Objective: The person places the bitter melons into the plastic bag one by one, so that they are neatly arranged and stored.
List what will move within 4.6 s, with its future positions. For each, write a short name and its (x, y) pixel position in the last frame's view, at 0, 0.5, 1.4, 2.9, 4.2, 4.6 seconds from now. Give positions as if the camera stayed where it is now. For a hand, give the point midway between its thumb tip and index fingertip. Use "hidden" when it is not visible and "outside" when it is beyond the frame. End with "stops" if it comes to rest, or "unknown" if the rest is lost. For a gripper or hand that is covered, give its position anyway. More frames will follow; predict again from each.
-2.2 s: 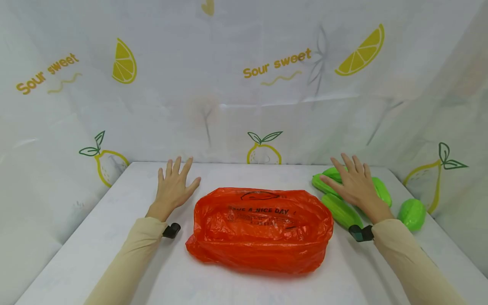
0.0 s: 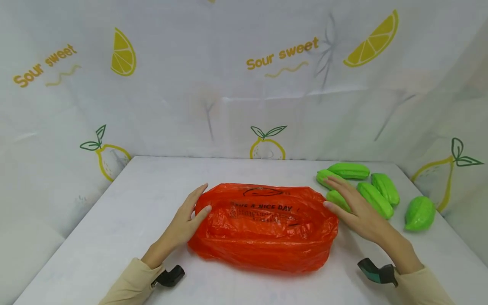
left hand: (214, 196) (216, 200) (219, 206) stops
right hand: (329, 192) (321, 201) (320, 217) (342, 196) (345, 204) (345, 206)

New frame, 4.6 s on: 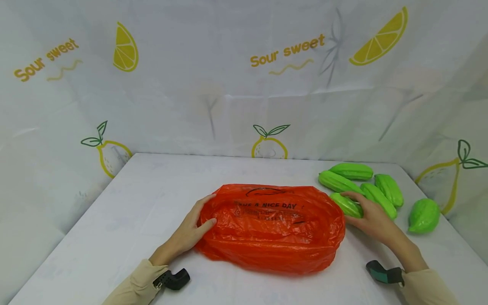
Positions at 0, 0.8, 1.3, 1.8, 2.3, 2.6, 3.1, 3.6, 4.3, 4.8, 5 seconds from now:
green bitter melon: (350, 208) (351, 201) (350, 198) (354, 193) (355, 193) (349, 194) (336, 198) (323, 203) (289, 201) (270, 204) (264, 206)
right hand: (348, 207) (352, 200) (352, 196) (356, 191) (357, 189) (351, 190) (337, 194) (325, 198) (291, 196) (272, 199) (266, 200)

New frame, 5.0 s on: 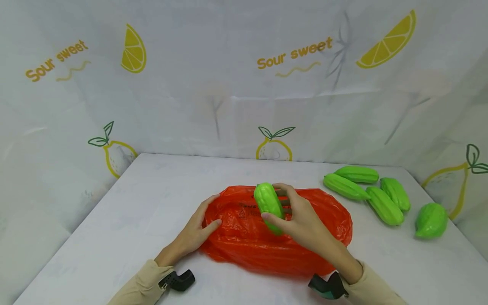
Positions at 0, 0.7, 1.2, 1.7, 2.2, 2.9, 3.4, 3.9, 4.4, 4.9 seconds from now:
green bitter melon: (270, 208) (251, 213) (244, 217) (240, 218) (230, 219) (227, 219) (232, 220) stops
right hand: (273, 202) (254, 207) (248, 210) (245, 210) (239, 221) (236, 226) (259, 216) (289, 204) (301, 198) (320, 188)

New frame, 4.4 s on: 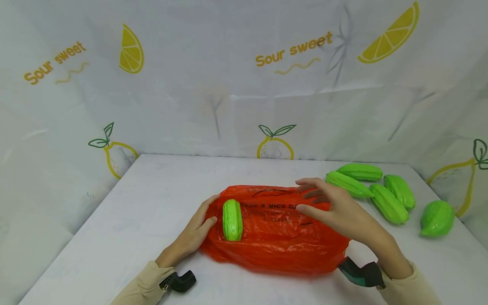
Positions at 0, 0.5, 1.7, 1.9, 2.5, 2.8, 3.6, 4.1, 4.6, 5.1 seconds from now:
right hand: (301, 197) (321, 187) (351, 178) (352, 179) (352, 184) (354, 185) (359, 188) (356, 191) stops

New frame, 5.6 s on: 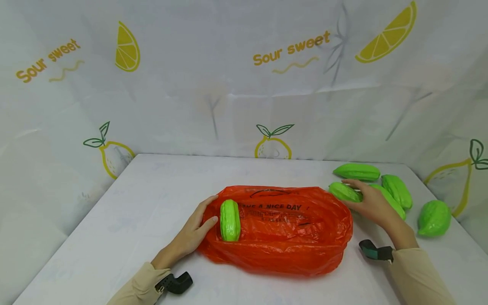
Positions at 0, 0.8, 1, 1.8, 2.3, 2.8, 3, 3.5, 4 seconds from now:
green bitter melon: (347, 194) (351, 189) (350, 186) (347, 180) (342, 178) (336, 177) (334, 177) (324, 181) (313, 186)
right hand: (347, 193) (351, 188) (351, 185) (347, 179) (343, 175) (336, 176) (334, 175) (324, 177) (314, 179)

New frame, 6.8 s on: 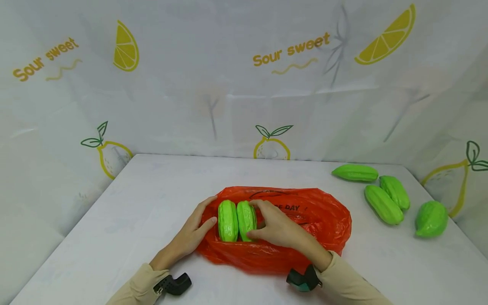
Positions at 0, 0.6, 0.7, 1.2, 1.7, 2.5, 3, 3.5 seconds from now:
right hand: (253, 220) (253, 224) (253, 225) (255, 223) (260, 222) (273, 220) (289, 213) (310, 199)

